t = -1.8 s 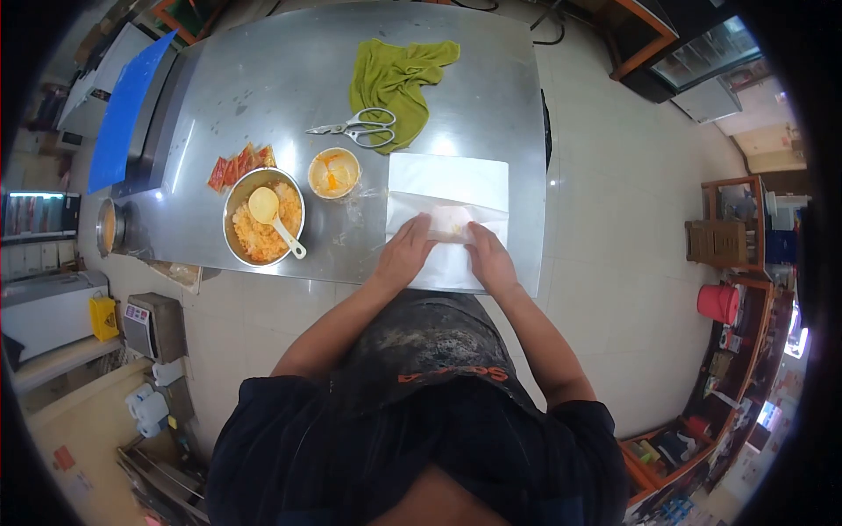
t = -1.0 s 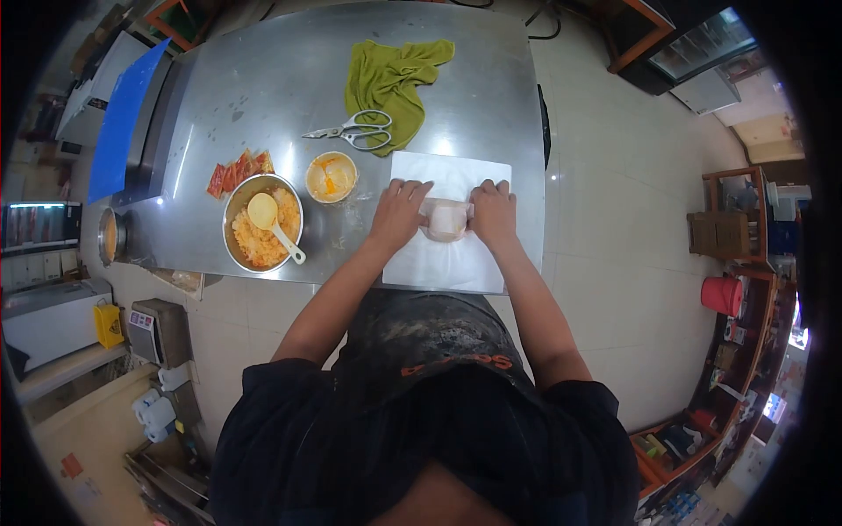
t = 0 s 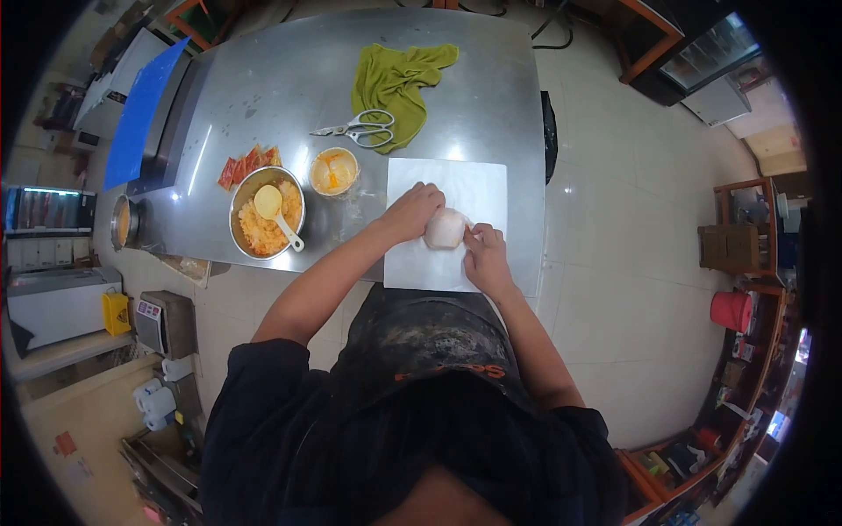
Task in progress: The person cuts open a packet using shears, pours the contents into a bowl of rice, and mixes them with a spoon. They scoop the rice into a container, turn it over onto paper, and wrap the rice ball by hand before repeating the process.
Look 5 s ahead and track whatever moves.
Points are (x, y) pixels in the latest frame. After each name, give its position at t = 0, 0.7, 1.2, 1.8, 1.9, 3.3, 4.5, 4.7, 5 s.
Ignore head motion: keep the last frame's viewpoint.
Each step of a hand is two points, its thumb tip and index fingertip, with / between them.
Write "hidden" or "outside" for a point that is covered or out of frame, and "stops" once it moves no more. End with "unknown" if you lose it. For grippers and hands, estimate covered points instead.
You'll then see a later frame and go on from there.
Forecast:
paper-wrapped rice ball: (445, 229) (460, 234) (208, 218) (210, 206) stops
small round plastic-lined cup: (334, 172) (334, 172) (334, 172) (334, 172) (334, 172) (334, 172) (233, 254) (243, 258) (265, 267)
left hand: (426, 219)/(440, 207) (427, 243)/(425, 234) (209, 241)/(217, 208) (209, 202)/(205, 201) (210, 200)/(205, 198) (210, 202)/(204, 201) (167, 242)/(195, 225) (180, 246)/(213, 230) (193, 250)/(229, 235)
right hand: (473, 255)/(467, 230) (443, 264)/(451, 189) (202, 227)/(214, 179) (295, 182)/(288, 150) (382, 129)/(378, 106) (417, 76)/(435, 84) (265, 223)/(279, 217) (266, 229)/(278, 222) (279, 208)/(283, 193)

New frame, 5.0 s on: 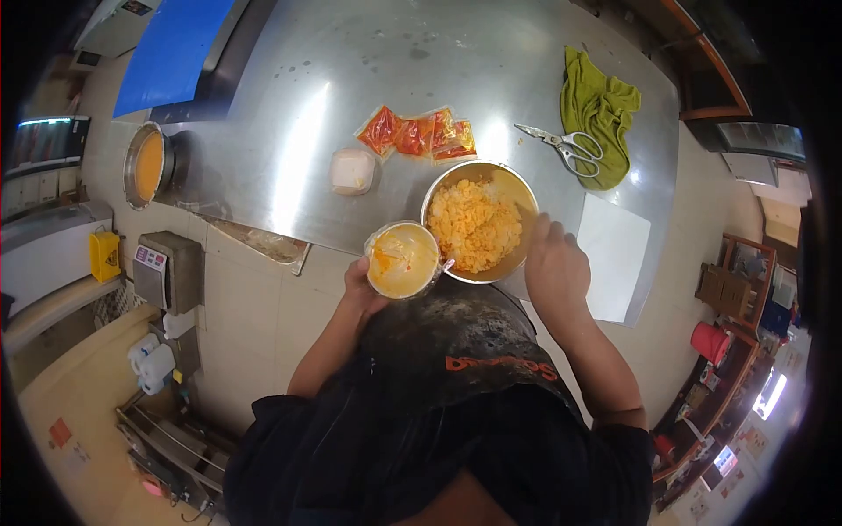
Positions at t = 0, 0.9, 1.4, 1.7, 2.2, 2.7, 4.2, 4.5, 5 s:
small round plastic-lined cup: (403, 260) (410, 195) (485, 193) (476, 199) (426, 195) (412, 201) (398, 217) (411, 197) (482, 195)
white plastic rice paddle: (507, 214) (515, 232) (520, 213) (512, 235) (518, 193) (520, 214) (497, 235) (535, 226) (522, 215)
left hand: (362, 258)/(405, 233) (383, 197)/(412, 173) (477, 180)/(506, 172) (463, 184)/(501, 180) (402, 189)/(440, 166) (372, 195)/(415, 165) (357, 208)/(404, 183) (371, 185)/(421, 162) (478, 175)/(520, 182)
right hand: (537, 241)/(541, 222) (545, 238)/(543, 229) (561, 270)/(563, 250) (547, 295)/(550, 283) (536, 235)/(538, 223) (553, 237)/(554, 233) (512, 247)/(515, 247) (568, 258)/(568, 257) (530, 290)/(533, 267)

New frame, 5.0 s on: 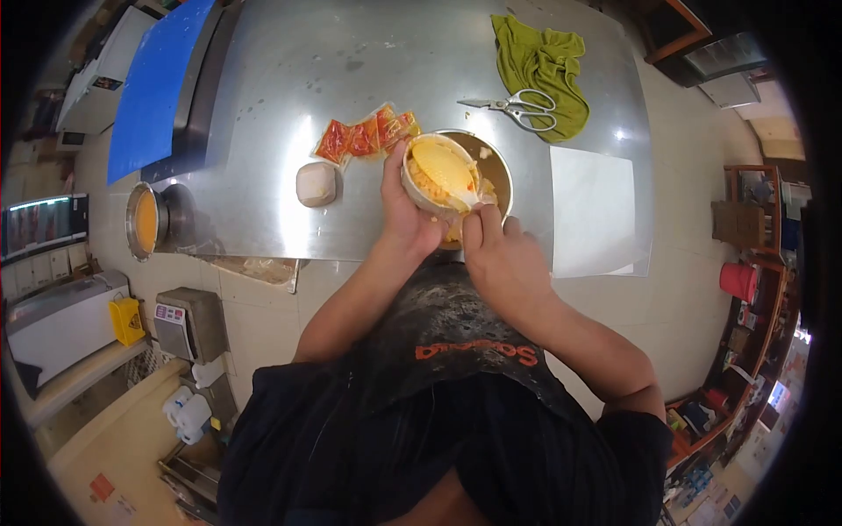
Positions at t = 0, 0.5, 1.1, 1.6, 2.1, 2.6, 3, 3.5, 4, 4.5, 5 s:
small round plastic-lined cup: (439, 175) (429, 173) (448, 188) (426, 164) (453, 185) (440, 175) (425, 173) (423, 143) (402, 140) (445, 163) (622, 213)
white plastic rice paddle: (443, 167) (463, 198) (446, 184) (469, 186) (469, 185) (451, 184) (444, 180) (471, 219) (476, 199) (472, 186) (472, 186)
left hand: (398, 146)/(444, 141) (395, 153)/(437, 144) (407, 159)/(448, 149) (385, 158)/(417, 128) (425, 176)/(441, 145) (413, 162)/(425, 139) (388, 163)/(412, 136) (352, 147)/(413, 121) (332, 145)/(381, 113) (393, 145)/(438, 121) (621, 231)/(613, 193)
right hand: (486, 244)/(482, 219) (527, 231)/(525, 218) (499, 211)/(506, 211) (509, 225)/(510, 239) (498, 214)/(504, 225) (492, 213)/(501, 215) (479, 210)/(488, 217) (530, 259)/(527, 243) (524, 237)/(525, 226) (614, 234)/(624, 226) (627, 269)/(633, 254)

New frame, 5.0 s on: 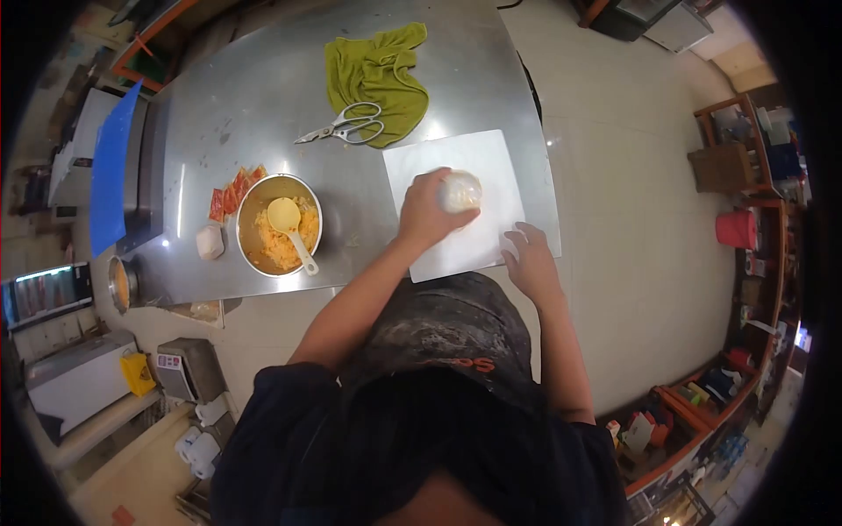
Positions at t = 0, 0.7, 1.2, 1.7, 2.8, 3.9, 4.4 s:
small round plastic-lined cup: (458, 193) (405, 180) (218, 277) stops
left hand: (468, 213)/(449, 175) (380, 185)/(396, 161) (213, 288)/(222, 281) (276, 278)/(249, 272) (447, 242)/(451, 226) (467, 250)/(474, 227) (469, 246)/(470, 223)
right hand: (507, 254)/(510, 235) (509, 268)/(504, 253) (512, 257)/(504, 252) (512, 244)/(514, 238) (495, 174)/(492, 158) (476, 160)/(470, 157) (478, 216)/(459, 198)

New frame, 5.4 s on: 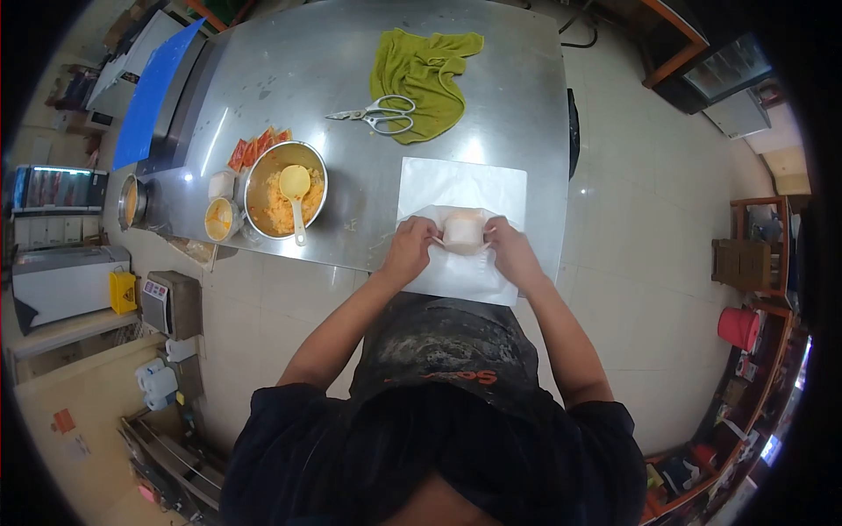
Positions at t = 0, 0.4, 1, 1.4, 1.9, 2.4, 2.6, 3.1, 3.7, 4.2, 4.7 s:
white paper wrapper with rice ball: (462, 230) (462, 226) (463, 229) (467, 232) (456, 248) (219, 261) (185, 258) (201, 192) stops
small round plastic-lined cup: (221, 218) (221, 218) (221, 218) (221, 218) (221, 218) (221, 218) (221, 218) (214, 222) (230, 248) (236, 231) (242, 221)
white plastic rice paddle: (295, 183) (295, 183) (295, 183) (295, 183) (295, 183) (295, 183) (295, 183) (295, 183) (295, 183) (319, 173) (323, 218)
left hand: (433, 242)/(432, 229) (439, 222)/(438, 205) (439, 246)/(443, 236) (453, 224)/(463, 210) (434, 253)/(429, 240) (204, 285)/(213, 239) (187, 267)/(193, 238) (200, 191)/(190, 188) (196, 223)/(222, 223) (203, 215)/(237, 206) (207, 203)/(242, 195)
right hand: (494, 244)/(492, 229) (491, 222)/(495, 205) (486, 258)/(489, 231) (488, 270)/(492, 232) (434, 282)/(447, 223) (215, 285)/(188, 228) (184, 273)/(157, 233) (206, 242)/(203, 197) (270, 205)/(286, 196) (298, 195)/(304, 192) (312, 221)/(321, 224)

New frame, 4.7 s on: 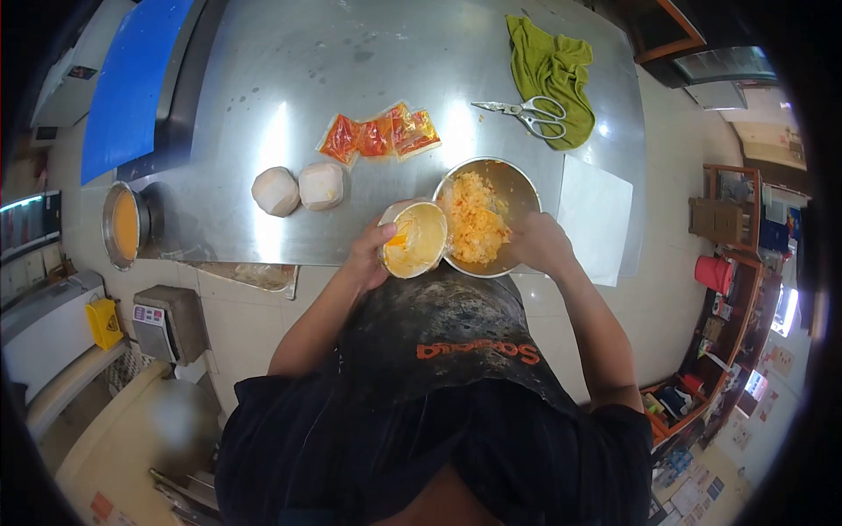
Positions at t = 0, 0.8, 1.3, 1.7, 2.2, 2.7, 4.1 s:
small round plastic-lined cup: (413, 239) (482, 196) (417, 203) (413, 214) (402, 202) (490, 201) (475, 222)
white plastic rice paddle: (489, 224) (498, 186) (503, 179) (485, 213) (479, 214) (505, 185) (481, 217)
left hand: (392, 224)/(422, 206) (462, 160)/(494, 169) (387, 174)/(426, 171) (381, 190)/(420, 184) (370, 184)/(402, 170) (475, 166)/(510, 172) (450, 184)/(490, 188)
right hand: (517, 237)/(520, 239) (550, 235)/(549, 220) (532, 220)/(533, 211) (513, 219)/(511, 220) (522, 220)/(520, 220) (558, 246)/(559, 220) (541, 238)/(544, 245)

